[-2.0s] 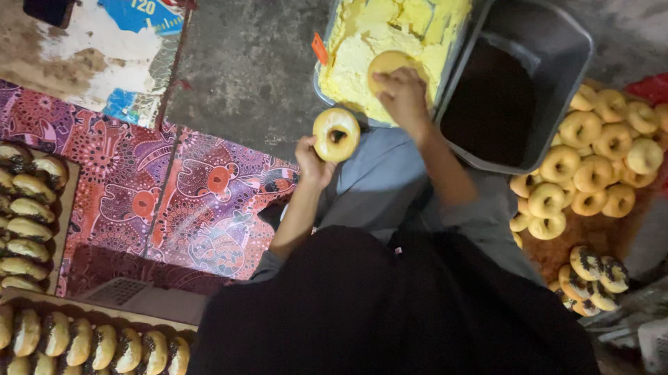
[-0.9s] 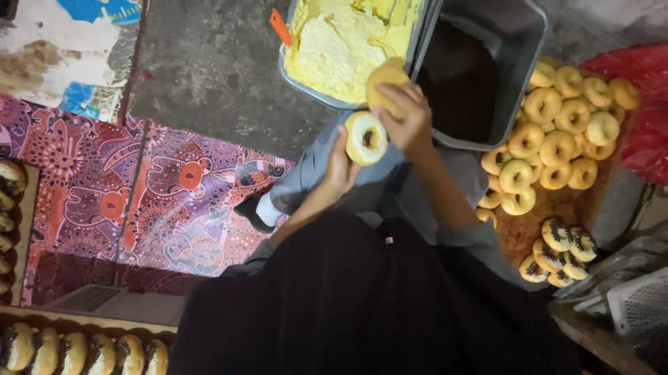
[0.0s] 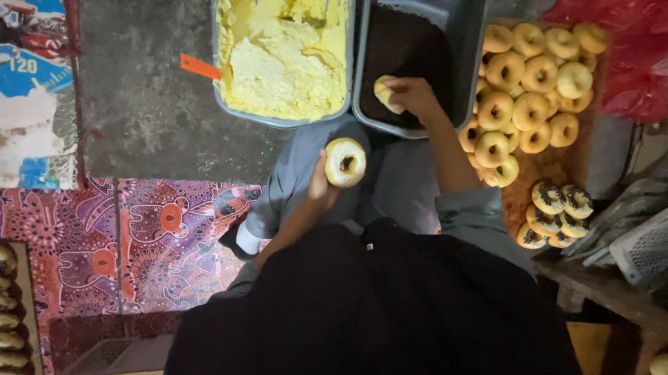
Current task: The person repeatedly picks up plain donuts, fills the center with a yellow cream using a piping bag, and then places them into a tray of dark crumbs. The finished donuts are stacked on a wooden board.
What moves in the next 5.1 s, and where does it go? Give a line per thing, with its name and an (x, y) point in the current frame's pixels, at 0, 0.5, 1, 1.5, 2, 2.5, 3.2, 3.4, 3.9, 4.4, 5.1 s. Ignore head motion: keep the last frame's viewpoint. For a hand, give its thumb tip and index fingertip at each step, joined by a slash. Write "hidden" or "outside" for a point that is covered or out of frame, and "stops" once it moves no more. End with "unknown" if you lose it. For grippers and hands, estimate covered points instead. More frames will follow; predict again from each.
ring donut: (388, 94) (463, 148) (504, 233) stops
ring donut: (344, 162) (332, 159) (333, 150) (357, 166) (414, 75) (428, 109) (506, 202) (509, 215) stops
ring donut: (492, 149) (492, 149) (492, 149) (492, 149) (492, 149) (492, 149) (492, 149) (492, 149) (492, 149) (487, 136) (293, 62)
ring donut: (503, 170) (503, 170) (503, 170) (503, 170) (503, 170) (503, 170) (503, 170) (503, 170) (520, 154) (515, 142) (270, 171)
left hand: (320, 149)/(344, 145) (302, 147)/(331, 141) (305, 137)/(331, 133) (331, 147)/(357, 153) (338, 145)/(359, 146) (397, 153)/(397, 122) (376, 106)/(371, 81) (360, 117)/(352, 93) (350, 127)/(342, 106) (371, 144)/(369, 127) (281, 167)/(278, 158)
right hand: (394, 96)/(391, 82) (479, 164)/(475, 143) (523, 245)/(521, 240) (501, 185)/(504, 175) (413, 81)/(413, 65) (445, 111)/(439, 100) (513, 207)/(515, 209) (511, 211)/(514, 213) (494, 152)/(503, 152) (466, 138)/(480, 123) (294, 98)/(291, 79)

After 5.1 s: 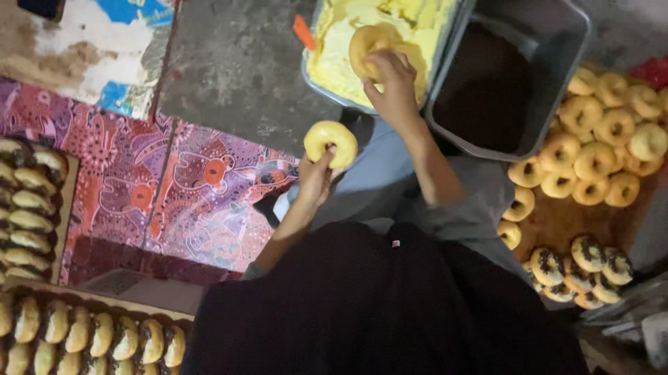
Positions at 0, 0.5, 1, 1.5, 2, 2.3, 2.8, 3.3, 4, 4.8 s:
ring donut: (374, 50) (307, 99) (301, 117) (329, 107) (447, 86) (455, 102) (531, 192) (550, 231) (557, 228) (557, 228)
ring donut: (330, 145) (286, 124) (291, 127) (306, 120) (345, 123) (398, 143) (392, 131) (392, 128) (395, 128) (419, 168)
ring donut: (495, 253) (495, 253) (495, 253) (495, 253) (495, 253) (495, 253) (495, 253) (495, 253) (502, 231) (528, 170)
ring donut: (507, 234) (507, 234) (507, 234) (507, 234) (507, 234) (507, 234) (507, 234) (507, 234) (492, 217) (522, 183)
left hand: (333, 148)/(331, 139) (265, 123)/(291, 113) (278, 121)/(304, 112) (284, 119)/(308, 111) (311, 117)/(338, 112) (364, 136)/(385, 137) (353, 113)/(378, 115) (359, 106)/(384, 105) (357, 106)/(383, 107) (390, 142)/(403, 144)
right hand: (364, 85)/(368, 66) (321, 132)/(312, 115) (320, 143)/(307, 129) (338, 140)/(330, 120) (445, 98)/(452, 78) (446, 118)/(446, 102) (527, 211)/(532, 196) (551, 244)/(554, 241) (488, 223)/(495, 232) (437, 147)/(422, 134)

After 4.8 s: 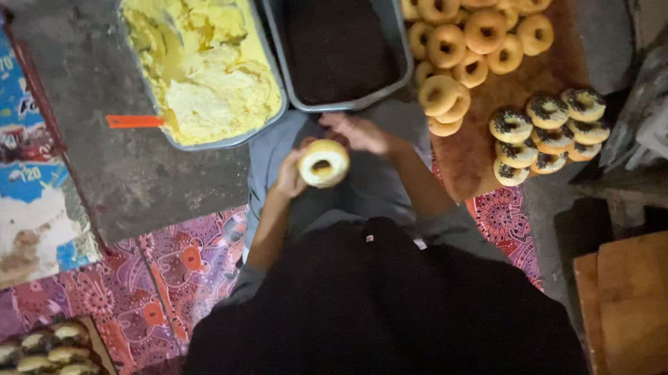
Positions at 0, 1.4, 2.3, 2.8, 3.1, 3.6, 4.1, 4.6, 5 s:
ring donut: (324, 164) (480, 179) (473, 178) stops
ring donut: (438, 95) (438, 95) (438, 95) (362, 107) (277, 152) (220, 179) (221, 176) (216, 179) (228, 177)
ring donut: (453, 104) (453, 104) (453, 104) (386, 95) (331, 128) (200, 106) (196, 125) (192, 167) (211, 177)
left hand: (303, 147)/(319, 139) (278, 129)/(306, 124) (274, 131)/(301, 126) (306, 153)/(315, 130) (278, 149)/(272, 138) (192, 191)/(215, 165) (195, 185)/(210, 165) (195, 184)/(211, 162) (216, 178)/(225, 155)
right hand: (344, 126)/(327, 122) (499, 183)/(493, 177) (451, 109)/(480, 104) (368, 112)/(397, 90) (334, 117)/(331, 110) (213, 116)/(195, 108) (214, 140)/(194, 127) (235, 174)/(212, 164) (256, 186)/(238, 169)

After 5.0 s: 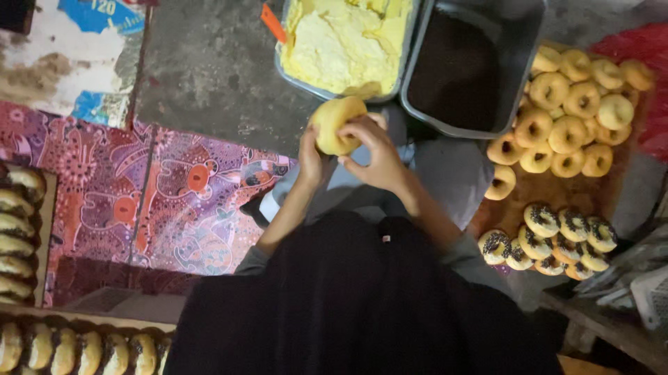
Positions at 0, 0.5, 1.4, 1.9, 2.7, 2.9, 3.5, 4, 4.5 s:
ring donut: (327, 130) (346, 131) (395, 152) (386, 147) (394, 147) (413, 178) (436, 97) (523, 197) (501, 214)
ring donut: (342, 123) (389, 123) (443, 99) (486, 162) (507, 227) (512, 242) stops
left hand: (312, 125)/(328, 109) (324, 124)/(345, 117) (374, 139)/(394, 138) (365, 134)/(386, 133) (380, 133)/(401, 141) (406, 147)/(410, 148) (386, 135)/(402, 137) stops
right hand: (351, 153)/(353, 129) (370, 150)/(375, 124) (445, 106)/(444, 90) (505, 175)/(503, 158) (501, 226)/(500, 216) (460, 181)/(441, 165) (436, 96)/(435, 88) (538, 210)/(538, 199) (515, 221)/(519, 218)

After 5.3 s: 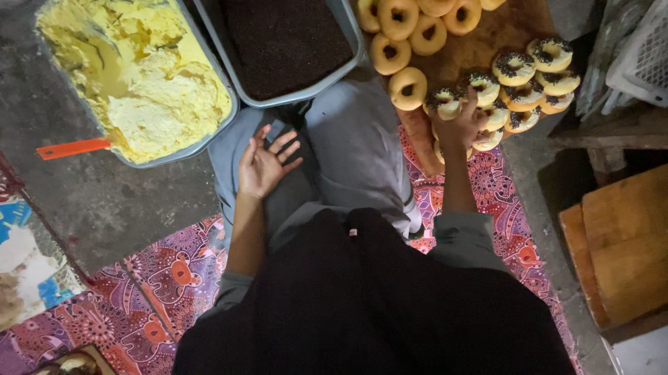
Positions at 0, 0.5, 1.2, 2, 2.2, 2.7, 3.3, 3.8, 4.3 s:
ring donut: (408, 89) (408, 89) outside (222, 183) (202, 197) (201, 193) (197, 199) (210, 188) (284, 152)
ring donut: (398, 15) (398, 15) outside (216, 179) (149, 124) (161, 135) (180, 204) (205, 144) (271, 50)
left hand: (249, 139)/(268, 128) (250, 136)/(269, 125) (262, 126)/(279, 113) (201, 191)/(216, 169) (179, 211)/(193, 186) (182, 209)/(191, 187) (178, 207)/(194, 180) (178, 193)/(202, 180) (263, 157)/(282, 143)
right hand: (425, 112)/(472, 86) (427, 104)/(471, 78) outside (253, 198)/(226, 184) (173, 139)/(153, 127) (184, 149)/(163, 137) (218, 206)/(191, 200) (227, 160)/(207, 137) (282, 58)/(275, 34)

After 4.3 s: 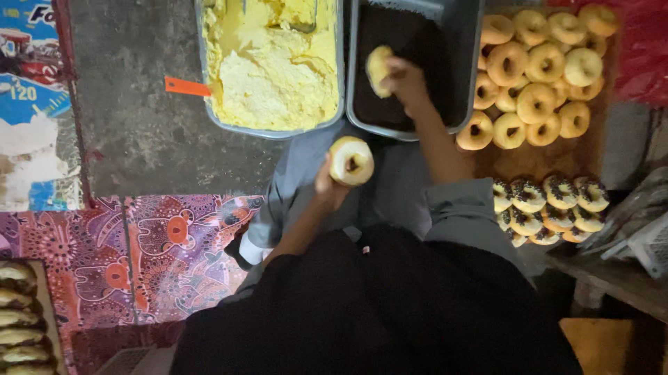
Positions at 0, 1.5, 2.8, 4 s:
ring donut: (351, 161) (365, 167) (531, 154) hidden
ring donut: (381, 71) (507, 167) stops
ring donut: (535, 103) (535, 103) (535, 103) (525, 126)
left hand: (324, 155)/(346, 151) (344, 150)/(365, 151) (335, 134)/(360, 135) (341, 131)/(367, 131)
right hand: (383, 81)/(386, 59) (474, 159)/(467, 151) (546, 168)/(549, 156) (491, 113)/(492, 108)

